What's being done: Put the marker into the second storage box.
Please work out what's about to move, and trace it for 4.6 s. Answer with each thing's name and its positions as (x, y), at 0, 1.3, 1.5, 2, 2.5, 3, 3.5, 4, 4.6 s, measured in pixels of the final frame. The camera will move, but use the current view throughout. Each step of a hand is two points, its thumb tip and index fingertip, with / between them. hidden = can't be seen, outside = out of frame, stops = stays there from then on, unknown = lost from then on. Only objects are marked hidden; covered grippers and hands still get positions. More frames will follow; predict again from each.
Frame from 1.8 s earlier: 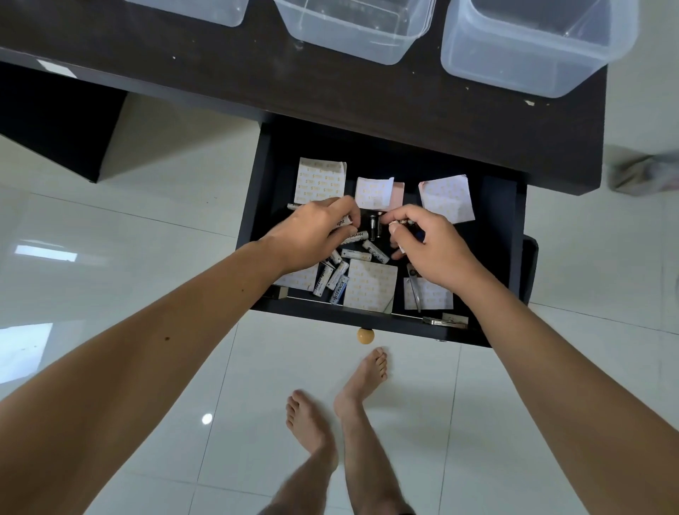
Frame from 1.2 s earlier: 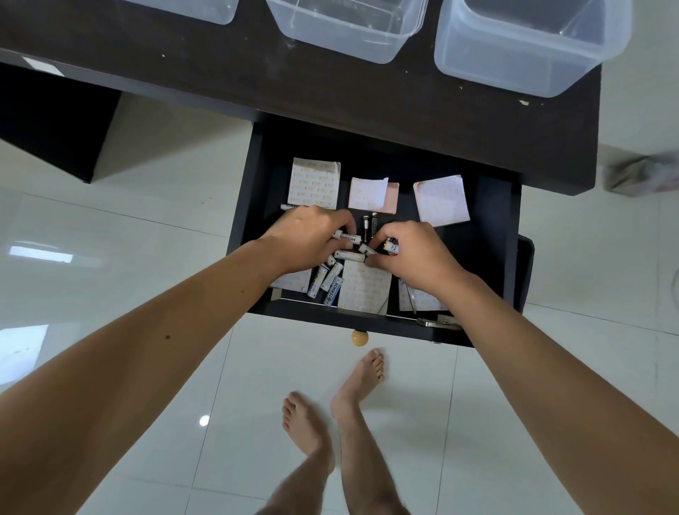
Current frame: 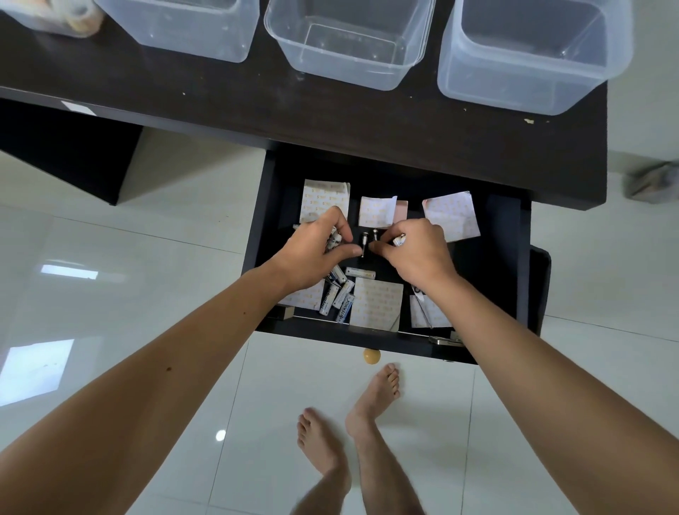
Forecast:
handful of small white markers or batteries: (333, 239) (323, 221) (318, 232) (334, 269) (333, 283) (315, 249) (269, 233) (264, 234) (293, 244)
handful of small white markers or batteries: (398, 240) (389, 261) (381, 265) (410, 255) (416, 268) (384, 273) (360, 284) (367, 264) (364, 258)
left hand: (358, 246)/(345, 239) (332, 221)/(347, 207) (349, 238)/(336, 236) (347, 302)/(350, 280) (345, 310)/(352, 291) (339, 269)/(332, 253) (282, 217)/(292, 217) (290, 240)/(290, 230) (331, 252)/(324, 252)
right hand: (371, 239)/(379, 241) (357, 275)/(364, 268) (352, 290)/(358, 266) (388, 260)/(378, 244) (389, 285)/(395, 271) (358, 298)/(354, 286) (347, 305)/(341, 293) (343, 270)/(332, 260) (334, 274)/(339, 254)

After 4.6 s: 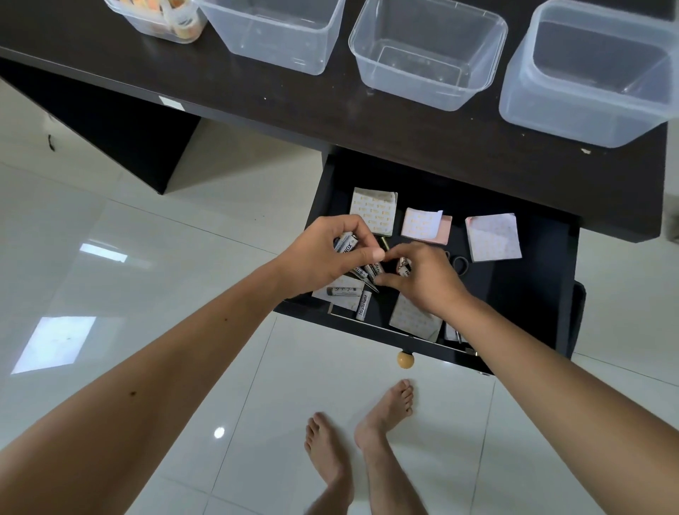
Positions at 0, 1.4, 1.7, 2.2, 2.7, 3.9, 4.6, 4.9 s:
handful of small white markers or batteries: (346, 243) (382, 265) (398, 253) (372, 232) (356, 236) (360, 252) (288, 243) (295, 253)
handful of small white markers or batteries: (404, 267) (441, 272) (440, 282) (430, 278) (406, 300) (453, 276) (373, 232) (361, 231)
left hand: (381, 254)/(374, 254) (388, 268)/(380, 257) (398, 255)/(392, 258) (387, 234)/(403, 220) (383, 230)/(371, 230) (386, 261)/(385, 257) (316, 236)/(331, 228) (329, 254)/(323, 259)
right hand: (374, 278)/(380, 260) (426, 286)/(419, 271) (430, 284)/(416, 270) (406, 294)/(410, 280) (390, 319)/(375, 302) (430, 281)/(429, 277) (353, 239)/(351, 231) (352, 237)/(346, 224)

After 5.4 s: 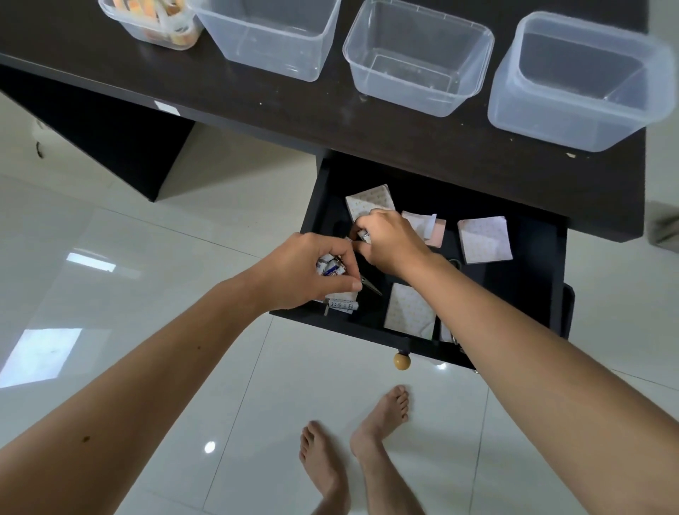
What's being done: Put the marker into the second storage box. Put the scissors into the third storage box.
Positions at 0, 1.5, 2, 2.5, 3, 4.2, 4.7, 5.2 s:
handful of small white markers or batteries: (331, 265) (352, 248) (292, 93) outside (266, 33) (256, 44) stops
handful of small white markers or batteries: (365, 236) (487, 245) (419, 69) outside (293, 22) (293, 52) stops
left hand: (359, 285)/(354, 280) (372, 260)/(374, 253) (313, 75)/(327, 56) outside (262, 4)/outside (380, 268)/(385, 239) (376, 293)/(390, 265) (375, 286)/(376, 283)
right hand: (352, 241)/(354, 234) (457, 251)/(456, 239) (376, 52)/(378, 42) outside (272, 9)/outside (460, 259)/(460, 246) (443, 300)/(456, 281) (446, 299)/(455, 275)

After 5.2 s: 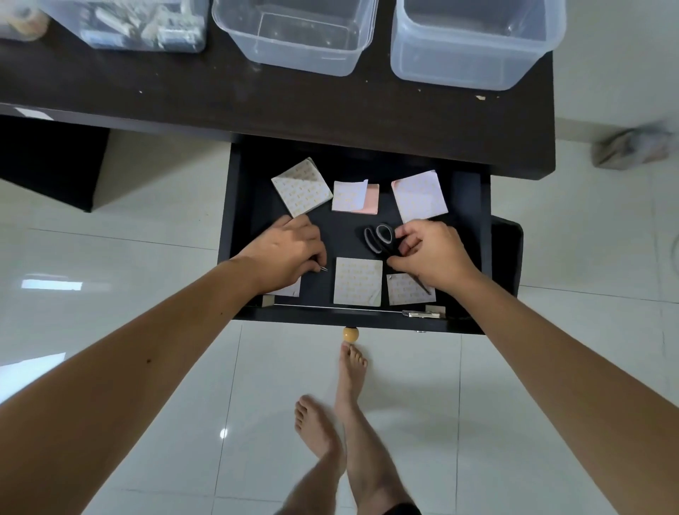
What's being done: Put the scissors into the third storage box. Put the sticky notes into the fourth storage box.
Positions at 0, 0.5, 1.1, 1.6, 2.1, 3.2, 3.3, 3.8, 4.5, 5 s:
small black scissors: (316, 264) (334, 238) (280, 72) (303, 23) (316, 38) stops
large scissors with black and grey handles: (396, 257) (394, 242) (386, 50) outside outside (297, 27) stops
cream square sticky note pad: (302, 187) (302, 187) (302, 187) (302, 187) (302, 187) (302, 187) (302, 187) (305, 188) (314, 209) (317, 239)
white square sticky note pad: (358, 281) (358, 281) (358, 281) (358, 281) (358, 281) (358, 281) (358, 281) (358, 281) (356, 285) (361, 249)
left hand: (317, 265)/(319, 261) (326, 242)/(330, 238) outside outside outside (313, 224)/(297, 185) (321, 225)/(303, 182) (311, 212)/(287, 174) (314, 237)/(312, 185) (318, 255)/(326, 211)
right hand: (389, 264)/(394, 239) (384, 245)/(388, 242) (371, 38)/(375, 29) outside outside (370, 203)/(367, 183) (373, 212)/(370, 193) (379, 254)/(380, 233) (361, 288)/(355, 263) (370, 242)/(365, 226)

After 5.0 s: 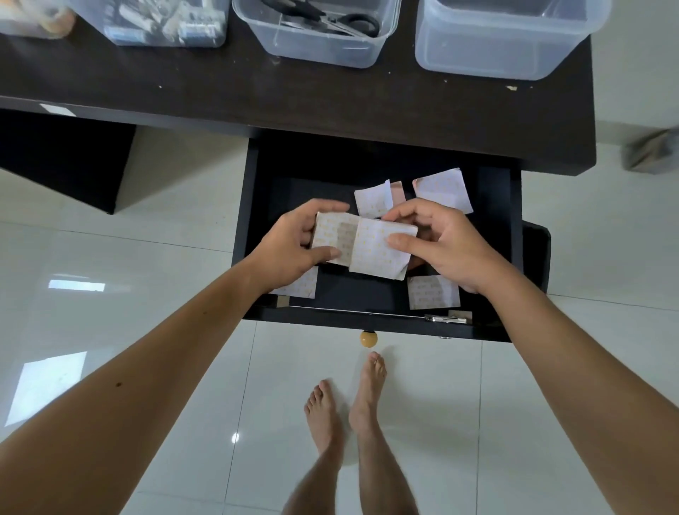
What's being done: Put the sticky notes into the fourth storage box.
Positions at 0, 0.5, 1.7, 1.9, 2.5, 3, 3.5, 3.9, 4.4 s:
cream square sticky note pad: (335, 238) (331, 237) (319, 224) (324, 223) hidden hidden hidden hidden hidden
white square sticky note pad: (382, 248) (360, 240) (344, 224) (349, 222) hidden hidden hidden hidden hidden
lilac square sticky note pad: (442, 191) (442, 191) (431, 223) (404, 211) (355, 226) (342, 250) (341, 247) (347, 236) (356, 243)
small pink and white sticky note pad: (379, 198) (379, 198) (379, 198) (379, 198) (379, 198) (369, 208) (377, 209) (377, 211) (362, 213)
left hand: (336, 255)/(345, 208) (351, 262)/(356, 211) (337, 242)/(336, 197) (343, 243)/(341, 197) (348, 239)/(346, 202) (337, 253)/(341, 225) (336, 249)/(340, 221) (343, 239)/(344, 199) (344, 236)/(345, 194)
right hand: (391, 241)/(386, 224) (367, 231)/(369, 210) (440, 219)/(452, 197) (427, 212)/(429, 194) (375, 220)/(378, 203) (372, 233)/(371, 192) (378, 227)/(386, 195) (380, 236)/(383, 193) (376, 237)/(379, 188)

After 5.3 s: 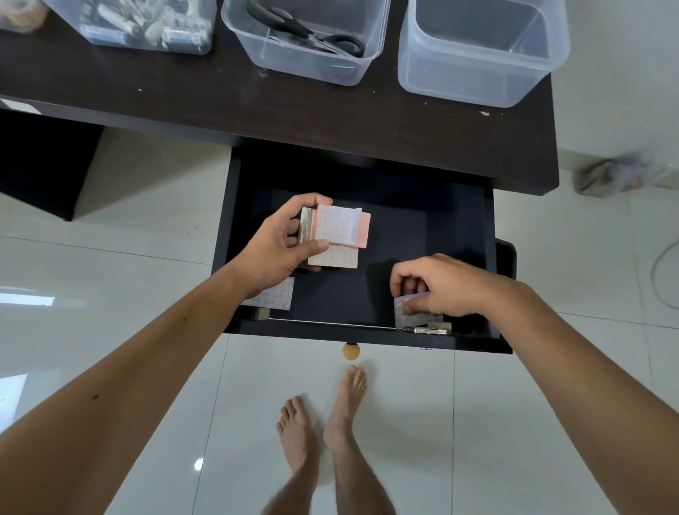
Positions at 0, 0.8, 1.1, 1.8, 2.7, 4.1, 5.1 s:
lilac square sticky note pad: (335, 254) (339, 255) (336, 253) (218, 228) (245, 235) outside hidden
small pink and white sticky note pad: (342, 226) (303, 216) (279, 215) hidden hidden hidden hidden
small lilac patterned sticky note pad: (417, 310) (347, 220) (336, 220) (199, 191) (236, 190) hidden hidden
small lilac patterned sticky note pad: (272, 294) (272, 294) (272, 294) (260, 291) (294, 236) outside (489, 15)
left hand: (324, 247)/(328, 205) (329, 245)/(331, 202) (320, 244)/(315, 184) (197, 230)/(180, 178) (230, 234)/(219, 174) outside (463, 18)/(437, 21)
right hand: (400, 308)/(397, 299) (340, 210)/(333, 194) (325, 212)/(320, 191) (270, 287)/(266, 266) (321, 233)/(300, 212) outside (491, 9)/(490, 22)

